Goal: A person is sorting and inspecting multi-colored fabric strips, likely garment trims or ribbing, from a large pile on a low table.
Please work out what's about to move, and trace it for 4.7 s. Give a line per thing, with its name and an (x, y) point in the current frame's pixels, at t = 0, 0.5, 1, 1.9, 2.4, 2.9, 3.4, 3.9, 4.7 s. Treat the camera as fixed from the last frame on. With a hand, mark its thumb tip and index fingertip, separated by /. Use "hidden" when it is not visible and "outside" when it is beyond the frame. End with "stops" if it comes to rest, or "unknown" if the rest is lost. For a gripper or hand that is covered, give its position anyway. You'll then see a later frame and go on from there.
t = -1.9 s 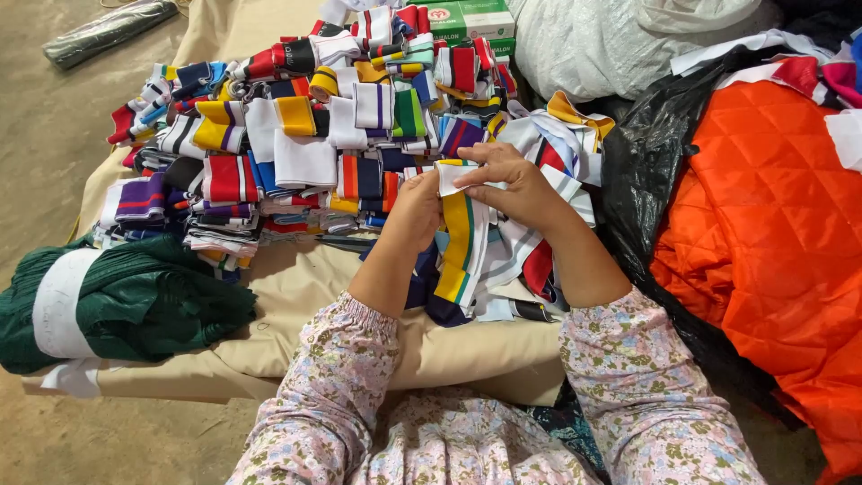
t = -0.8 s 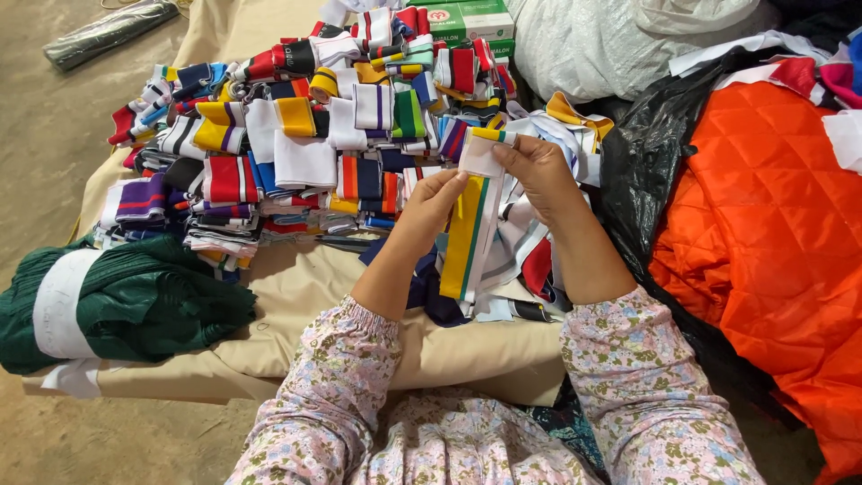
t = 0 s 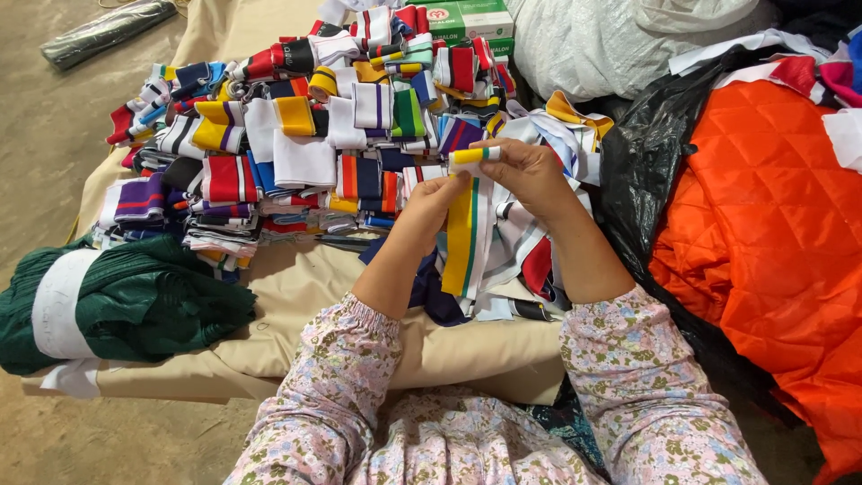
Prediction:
yellow, green and white striped strip: (467, 218) (459, 213) (461, 202) (480, 188) (466, 197) (460, 191) (471, 191) (481, 174) (455, 180)
left hand: (464, 177)/(470, 194) (443, 156)/(462, 159) (446, 160)/(458, 151) (481, 184)/(487, 185) (460, 168)/(471, 181) (451, 160)/(466, 160) (466, 165)/(474, 153) (475, 179)/(481, 191) (439, 155)/(455, 168)
right hand: (477, 164)/(474, 151) (473, 182)/(464, 167) (494, 149)/(478, 131) (490, 142)/(486, 146) (473, 170)/(470, 161) (482, 183)/(456, 164) (472, 167)/(471, 161) (483, 151)/(485, 145) (483, 179)/(455, 168)

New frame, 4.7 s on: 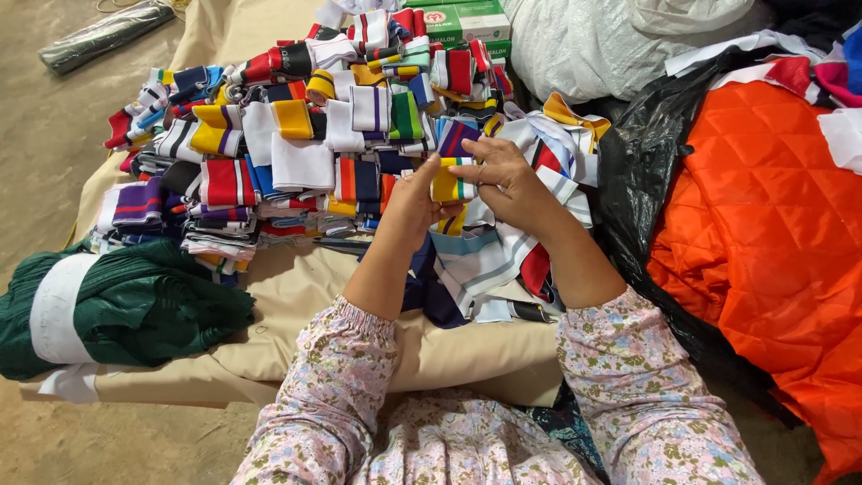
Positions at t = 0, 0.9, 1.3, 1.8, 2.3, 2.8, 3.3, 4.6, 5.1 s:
yellow, green and white striped strip: (453, 182) (422, 160) (430, 181) (439, 188) hidden hidden hidden (425, 181) (425, 181)
yellow strip with white backing: (575, 117) (575, 117) (575, 117) (575, 117) (551, 102) (559, 107) (520, 115) (530, 201) (499, 230)
left hand: (437, 157)/(453, 170) (411, 160)/(414, 156) (420, 179)/(410, 139) (437, 173)/(434, 147) (441, 184)/(439, 168) (450, 181)/(442, 167) (454, 183)/(440, 141) (474, 218)/(492, 250) (529, 378)/(674, 399)
right hand: (480, 181)/(452, 170) (472, 164)/(473, 151) (475, 165)/(474, 152) (471, 204)/(473, 189) (557, 117)/(555, 107) (553, 119)/(566, 126) (483, 130)/(468, 120) (546, 111)/(553, 113) (477, 162)/(481, 163)

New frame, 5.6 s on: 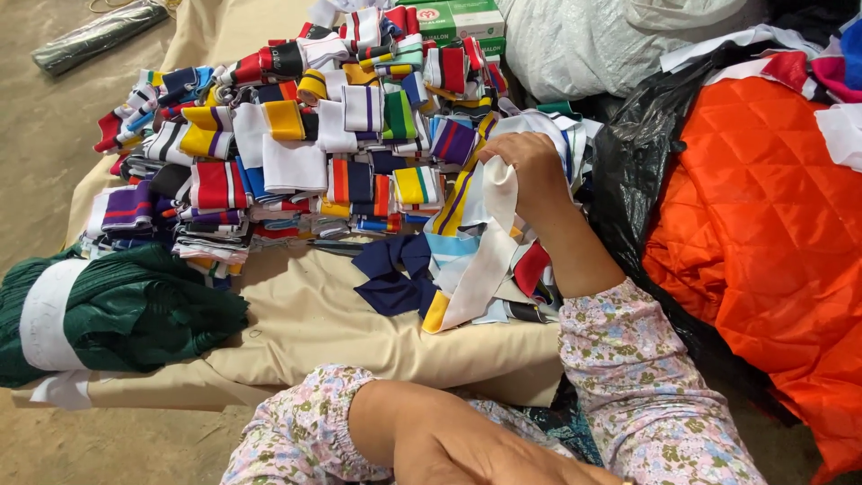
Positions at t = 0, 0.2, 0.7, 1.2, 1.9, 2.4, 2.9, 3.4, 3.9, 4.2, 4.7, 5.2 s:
yellow strip with white backing: (490, 236) (500, 211) (484, 222) (387, 150) (476, 223) (471, 225) (484, 210) (486, 198) (464, 214) (465, 208) (461, 211) (484, 175)
left hand: (532, 361)/(592, 371) (547, 356)/(576, 375) (482, 187)/(487, 191) (358, 148)/(379, 130) (461, 200)/(468, 195) (451, 168)/(463, 161) (454, 170)/(469, 156) (484, 192)/(490, 188) (448, 167)/(445, 171) (433, 161)/(445, 172) (439, 160)/(456, 161) (463, 177)/(479, 167)
right hand: (476, 162)/(480, 161) (482, 154)/(485, 153) (476, 159)/(480, 136) (553, 137)/(551, 145) (549, 202)/(520, 222) (469, 195)/(462, 157) (467, 135)/(482, 144) (506, 91)/(508, 113) (457, 183)/(455, 183) (470, 166)/(462, 175) (450, 200)/(445, 176) (505, 113)/(503, 109)

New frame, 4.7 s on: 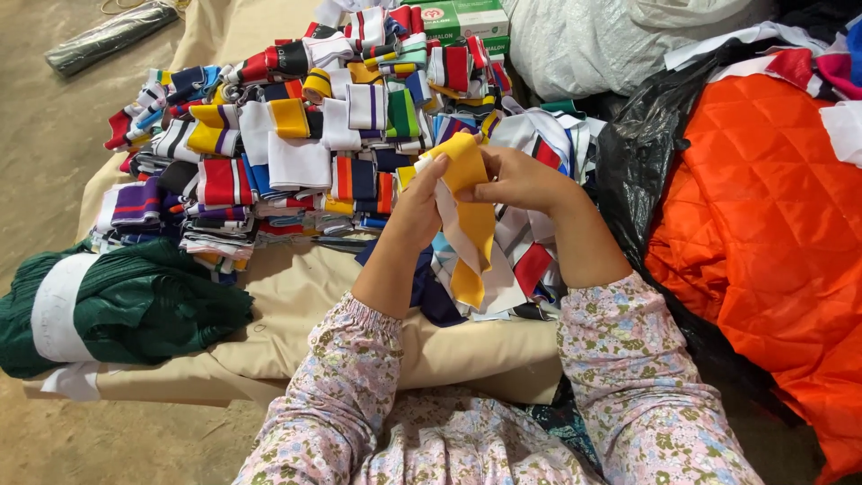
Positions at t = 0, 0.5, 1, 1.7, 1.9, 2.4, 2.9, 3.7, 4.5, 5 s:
yellow strip with white backing: (466, 205) (489, 169) (499, 193) (470, 182) (461, 181) (472, 179) (471, 178) (472, 190) (487, 169) (490, 179)
left hand: (444, 154)/(461, 156) (468, 171)/(484, 162) (488, 180)/(492, 186) (446, 160)/(445, 164) (444, 159)/(445, 162) (443, 163)/(455, 167) (442, 162)/(457, 169) (448, 162)/(479, 170) (447, 157)/(453, 133) (495, 211)/(499, 210)
right hand: (455, 195)/(450, 171) (510, 108)/(508, 104) (502, 129)/(507, 155) (478, 217)/(460, 172) (474, 196)/(460, 175) (479, 204)/(470, 177) (480, 186)/(462, 176) (475, 192)/(456, 179) (490, 144)/(477, 141) (509, 119)/(497, 113)

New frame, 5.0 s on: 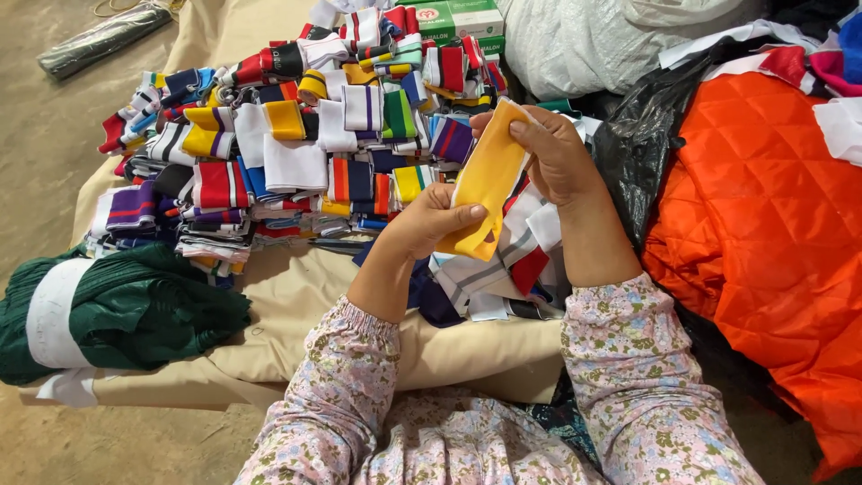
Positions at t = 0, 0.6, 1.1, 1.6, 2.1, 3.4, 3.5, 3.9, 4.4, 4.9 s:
yellow strip with white backing: (485, 179) (477, 200) (473, 207) (474, 203) (494, 175) (456, 214) (457, 213) (455, 219) (454, 214) (461, 197)
left hand: (491, 211)/(495, 209) (488, 192)/(494, 199) (473, 174)/(483, 172) (477, 174)/(485, 167) (493, 192)/(498, 185) (463, 161)/(464, 175) (465, 158)/(463, 172) (438, 157)/(456, 168) (446, 158)/(455, 161) (463, 167)/(471, 145)
right hand: (504, 119)/(492, 113) (490, 134)/(476, 138) (476, 157)/(469, 154) (484, 145)/(483, 145) (529, 105)/(524, 105) (472, 155)/(466, 148) (471, 155)/(466, 148) (457, 181)/(450, 171) (458, 192)/(451, 168) (473, 142)/(469, 131)

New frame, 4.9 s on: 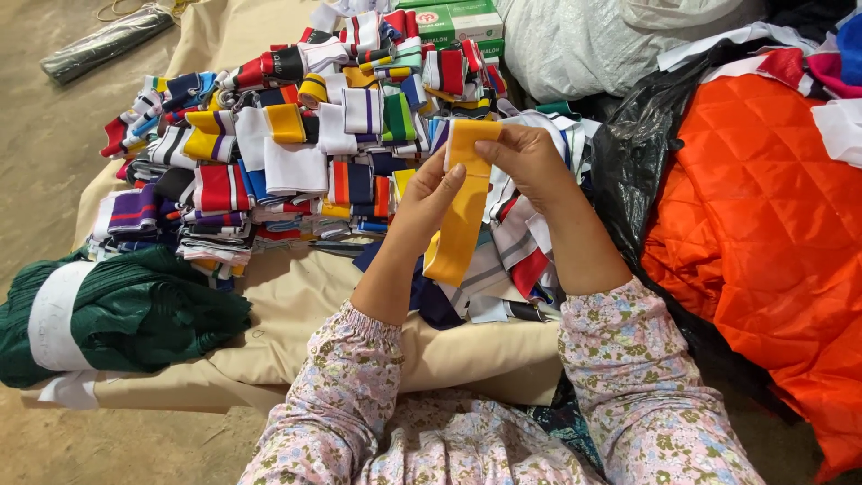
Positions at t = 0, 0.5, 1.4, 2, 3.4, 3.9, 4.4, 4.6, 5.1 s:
yellow strip with white backing: (462, 198) (464, 194) (448, 199) (480, 169) (452, 186) (461, 186) (475, 168) (470, 174) (484, 163)
left hand: (464, 169)/(472, 146) (465, 173)/(470, 184) (437, 150)/(452, 157) (475, 184)/(482, 171) (435, 151)/(452, 146) (446, 160)/(448, 127) (476, 174)/(484, 169) (467, 174)/(473, 176) (488, 181)/(493, 179)
right hand: (474, 144)/(470, 133) (478, 142)/(477, 131) (482, 162)/(456, 128) (499, 123)/(499, 114) (470, 167)/(454, 137) (466, 154)/(451, 148) (486, 129)/(478, 128) (474, 137)/(470, 132) (494, 124)/(494, 113)

